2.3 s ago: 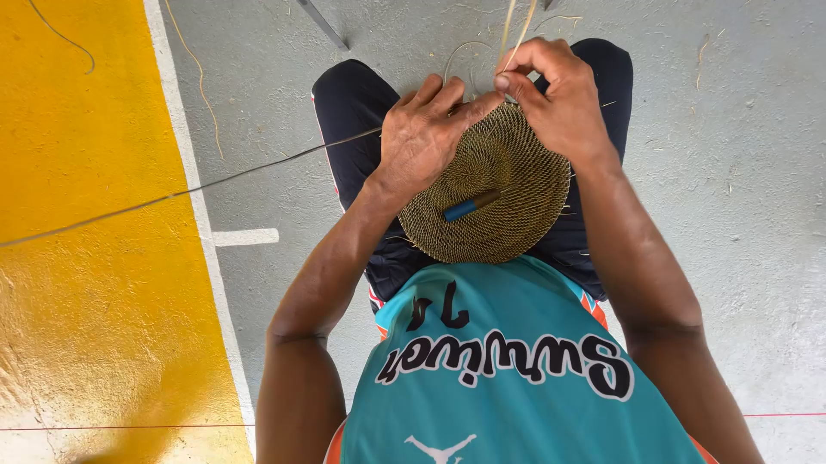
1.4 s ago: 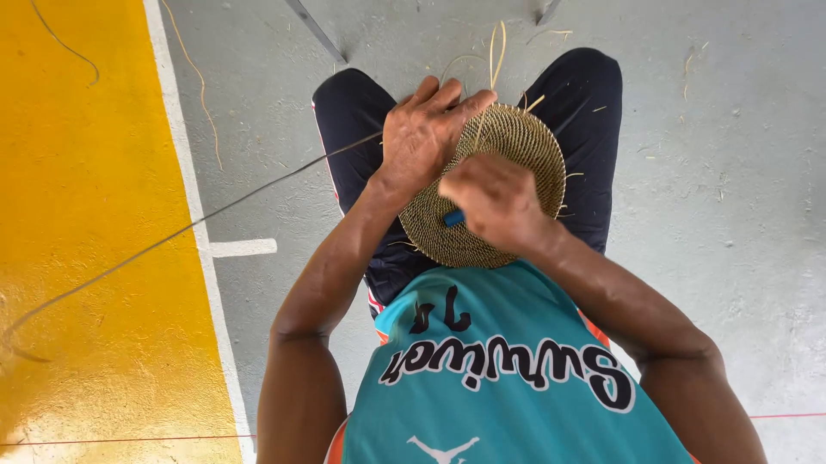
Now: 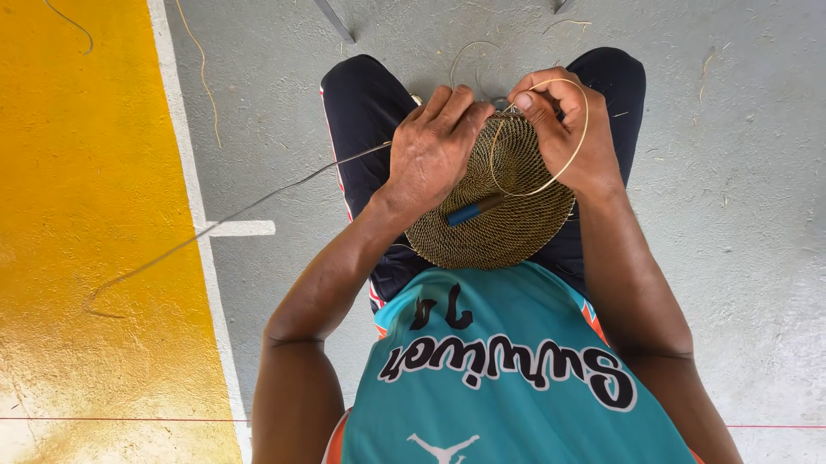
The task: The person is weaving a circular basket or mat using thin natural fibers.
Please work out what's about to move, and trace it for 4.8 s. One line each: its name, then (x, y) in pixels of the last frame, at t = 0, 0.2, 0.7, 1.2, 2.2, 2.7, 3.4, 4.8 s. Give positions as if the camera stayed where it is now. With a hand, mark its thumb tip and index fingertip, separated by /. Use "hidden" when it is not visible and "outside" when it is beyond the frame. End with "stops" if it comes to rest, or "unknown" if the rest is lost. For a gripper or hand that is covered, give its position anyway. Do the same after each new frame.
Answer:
pale weaving fiber strand: (581, 129) (569, 129) (546, 137) (556, 127) (526, 46) (508, 52) (471, 229) (527, 174)
long dark fiber strand: (226, 219) (201, 212) (257, 206) (226, 200) (198, 218) (202, 214) (237, 214) (218, 190)
left hand: (489, 120)/(478, 110) (487, 120)/(479, 111) (487, 123)/(480, 110) (489, 121)/(480, 114) (482, 129)/(507, 109) (482, 120)/(503, 99) (483, 122)/(494, 108) (489, 145)/(493, 127)
right hand: (518, 95)/(516, 99) (509, 104)/(511, 106) (541, 98)/(539, 88) (519, 123)/(521, 109) (506, 88)/(510, 88) (500, 134)/(493, 131) (414, 320)/(412, 320) (520, 119)/(521, 115)

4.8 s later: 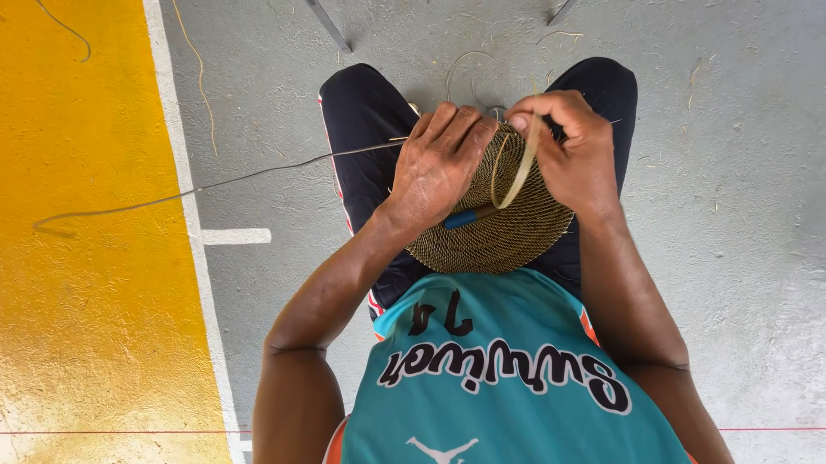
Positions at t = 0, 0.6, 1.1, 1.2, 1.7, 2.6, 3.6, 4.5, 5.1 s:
pale weaving fiber strand: (523, 170) (533, 159) (571, 154) (571, 153) (561, 156) (536, 135) (532, 123) (476, 174) (522, 159)
long dark fiber strand: (213, 186) (210, 207) (250, 196) (246, 201) (226, 192) (192, 238) (258, 277) (267, 254) (256, 263)
left hand: (485, 142)/(489, 123) (488, 127)/(492, 113) (486, 129)/(490, 115) (486, 130)/(490, 114) (483, 130)/(490, 115) (480, 130)/(449, 124) (488, 123)/(483, 115) (478, 140)/(491, 119) (479, 136)/(481, 117)
right hand: (516, 116)/(517, 111) (532, 88)/(580, 40) (577, 68)/(570, 63) (578, 67)/(571, 63) (538, 93)/(533, 89) (516, 124)/(523, 121) (485, 173)/(492, 174) (528, 111)/(529, 95) (502, 110)/(510, 105)

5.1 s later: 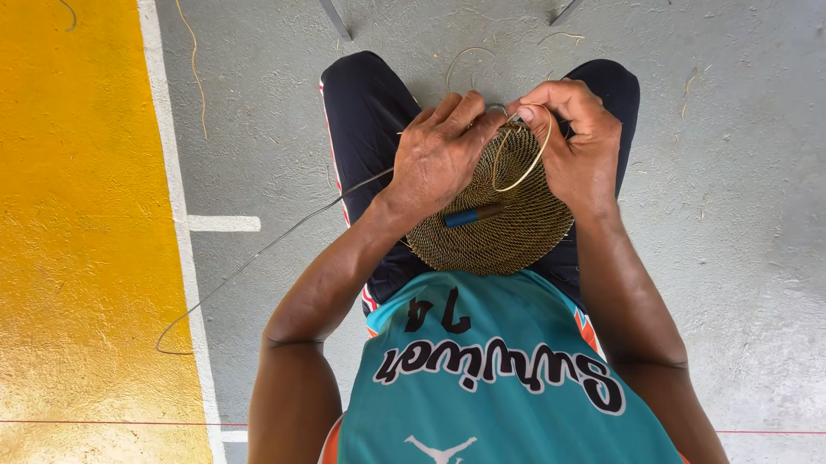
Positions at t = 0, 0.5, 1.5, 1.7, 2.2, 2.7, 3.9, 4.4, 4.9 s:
pale weaving fiber strand: (537, 157) (526, 160) (532, 134) (546, 55) (507, 34) (507, 112) (540, 151) (534, 154) (546, 144)
long dark fiber strand: (261, 253) (276, 226) (278, 227) (277, 212) (239, 187) (255, 212) (275, 195) (249, 202) (258, 196)
left hand: (493, 133)/(496, 113) (491, 132)/(499, 113) (494, 127)/(490, 118) (491, 124)/(496, 110) (482, 124)/(509, 100) (489, 120)/(508, 96) (490, 134)/(517, 97) (490, 132)/(508, 99) (498, 127)/(486, 116)
right hand: (519, 107)/(528, 102) (514, 112)/(521, 106) (514, 164)/(510, 160) (544, 76)/(537, 79) (540, 88)/(539, 79) (492, 191)/(492, 199) (529, 102)/(536, 98) (518, 109)/(522, 104) (521, 109)/(523, 111)

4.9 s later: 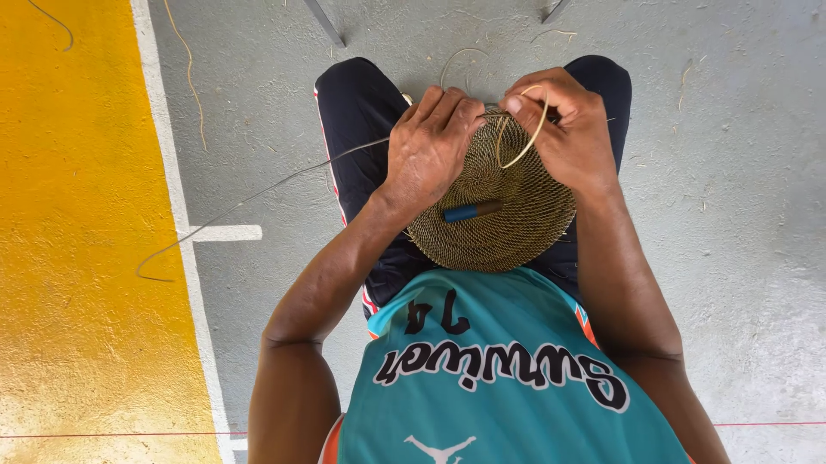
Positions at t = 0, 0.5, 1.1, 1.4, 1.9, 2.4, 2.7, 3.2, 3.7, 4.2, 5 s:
pale weaving fiber strand: (534, 135) (546, 108) (549, 132) (548, 132) (549, 125) (543, 109) (509, 197) (496, 139) (533, 130) (514, 126) (523, 120)
long dark fiber strand: (252, 197) (202, 148) (205, 146) (217, 260) (224, 184) (238, 232) (210, 172) (246, 206) (207, 195) (221, 172) (211, 182)
left hand: (485, 121)/(474, 110) (495, 104)/(486, 94) (501, 120)/(473, 103) (486, 124)/(459, 125) (495, 118)/(490, 111) (504, 121)/(490, 113) (501, 117)/(487, 113) (479, 120)/(478, 106) (483, 116)/(480, 102) (485, 119)/(486, 100) (490, 111)/(480, 108)
right hand: (507, 102)/(510, 103) (529, 96)/(527, 92) (533, 122)/(549, 119) (532, 125)/(544, 123) (503, 162)/(513, 162) (503, 166)/(499, 175) (476, 312)/(485, 314) (541, 100)/(539, 86) (513, 88)/(520, 81) (518, 92)/(515, 85) (498, 165)/(489, 165)

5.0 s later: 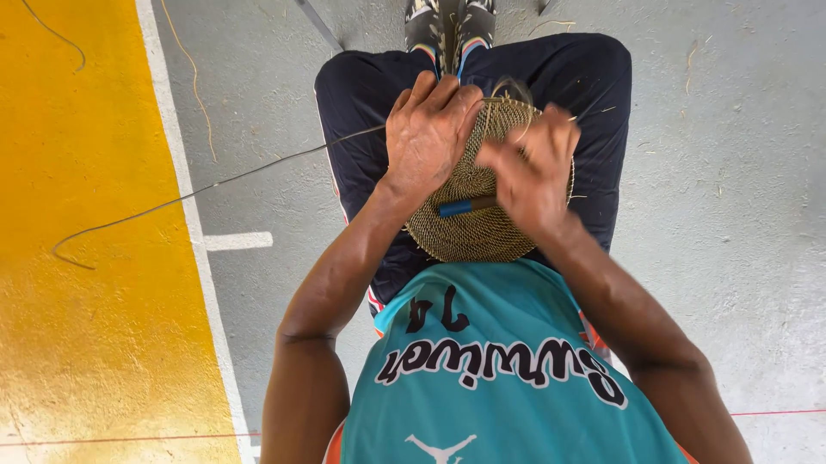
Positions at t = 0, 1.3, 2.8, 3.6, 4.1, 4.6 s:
round woven basket: (488, 180) (484, 179) (486, 152) (487, 160) (483, 163) (479, 169)
pale weaving fiber strand: (516, 110) (522, 127) (540, 73) (531, 124) (538, 106) (557, 79)
long dark fiber strand: (209, 187) (212, 171) (190, 137) (236, 238) (192, 200) (183, 148)
left hand: (482, 102)/(472, 100) (471, 113)/(488, 93) (489, 59)/(509, 18) (476, 93)/(457, 90) (472, 97)/(487, 72) (486, 95)/(481, 83)
right hand: (494, 157)/(484, 157) (538, 68)/(536, 57) (523, 83)/(528, 61) (515, 100)/(531, 86) (500, 143)/(505, 140) (504, 112)/(515, 109)

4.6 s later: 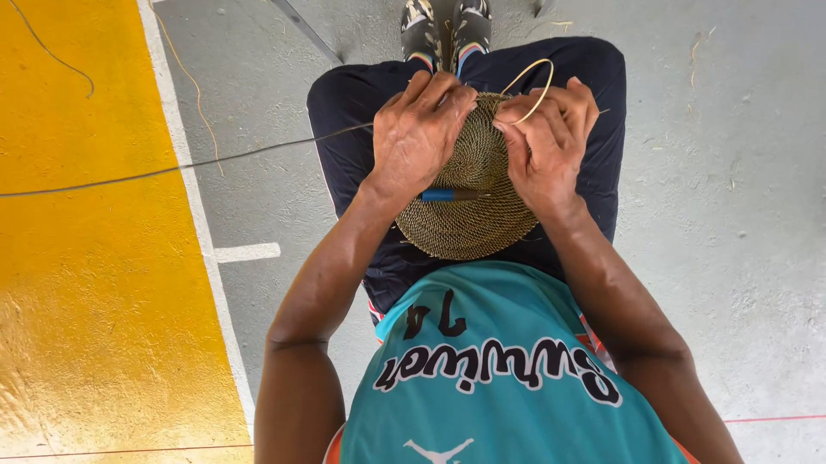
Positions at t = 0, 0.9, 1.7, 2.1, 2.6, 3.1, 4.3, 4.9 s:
round woven basket: (471, 177) (472, 184) (483, 186) (484, 185) (482, 184) (480, 185) (486, 188) (491, 183)
pale weaving fiber strand: (542, 88) (499, 58) (489, 175) (511, 128) (530, 128) (526, 128) (506, 107) (486, 91)
long dark fiber strand: (187, 166) (187, 175) (194, 200) (219, 202) (202, 205) (198, 218) (225, 218) (229, 226)
left hand: (474, 105)/(468, 94) (463, 108)/(504, 82) (468, 122)/(505, 99) (462, 121)/(473, 105) (461, 121)/(473, 102) (464, 125)/(472, 103) (463, 114)/(464, 104) (456, 106)/(455, 101)
right hand: (493, 121)/(502, 117) (510, 116)/(507, 108) (460, 272)/(458, 286) (548, 81)/(541, 69) (511, 85)/(517, 78) (501, 95)/(505, 90) (538, 125)/(546, 123) (582, 139)/(597, 138)

